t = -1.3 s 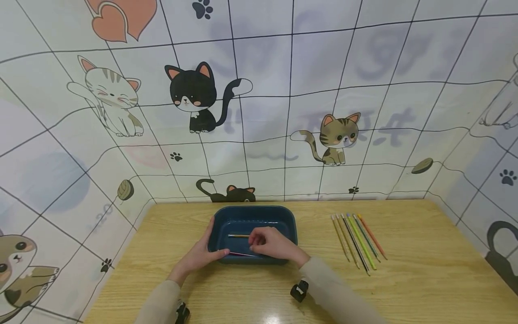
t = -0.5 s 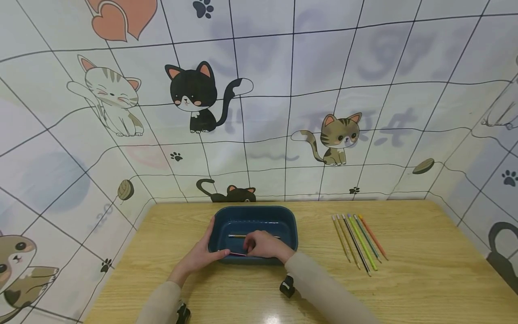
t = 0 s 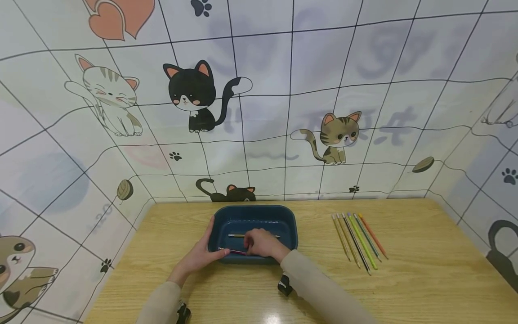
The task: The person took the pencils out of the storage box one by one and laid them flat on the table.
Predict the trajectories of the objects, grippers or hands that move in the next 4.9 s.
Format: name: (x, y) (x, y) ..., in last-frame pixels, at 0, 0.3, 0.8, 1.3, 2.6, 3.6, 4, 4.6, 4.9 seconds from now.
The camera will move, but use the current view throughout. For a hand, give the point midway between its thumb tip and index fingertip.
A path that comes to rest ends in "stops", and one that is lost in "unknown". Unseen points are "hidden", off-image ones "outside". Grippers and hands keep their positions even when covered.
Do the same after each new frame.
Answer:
red pencil: (245, 254) (248, 249) (248, 249) (247, 244) (266, 225) (315, 224) (341, 228) (372, 233) (377, 234)
right hand: (249, 252) (250, 250) (249, 248) (246, 243) (262, 218) (311, 216) (337, 221) (367, 224) (373, 225)

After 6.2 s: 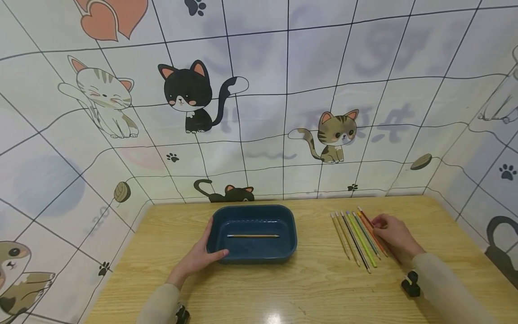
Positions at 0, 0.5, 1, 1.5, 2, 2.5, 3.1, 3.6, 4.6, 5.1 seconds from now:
right hand: (377, 227) (359, 221) (315, 219) (290, 215) (269, 218) (257, 228) (252, 236) (253, 239) (251, 237) (254, 230)

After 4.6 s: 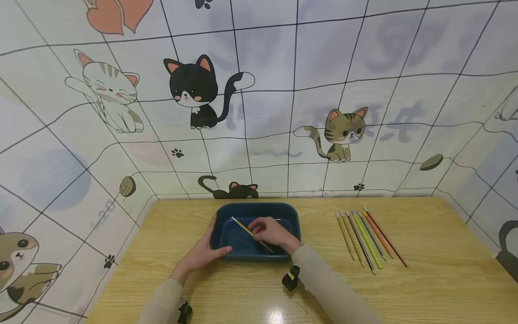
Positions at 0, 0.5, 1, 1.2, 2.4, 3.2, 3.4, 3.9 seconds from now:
yellow pencil: (253, 235) (257, 229) (270, 222) (274, 221) (329, 236) (368, 236) (375, 234) (394, 236)
right hand: (254, 235) (258, 228) (272, 222) (277, 221) (328, 234) (366, 232) (374, 231) (392, 230)

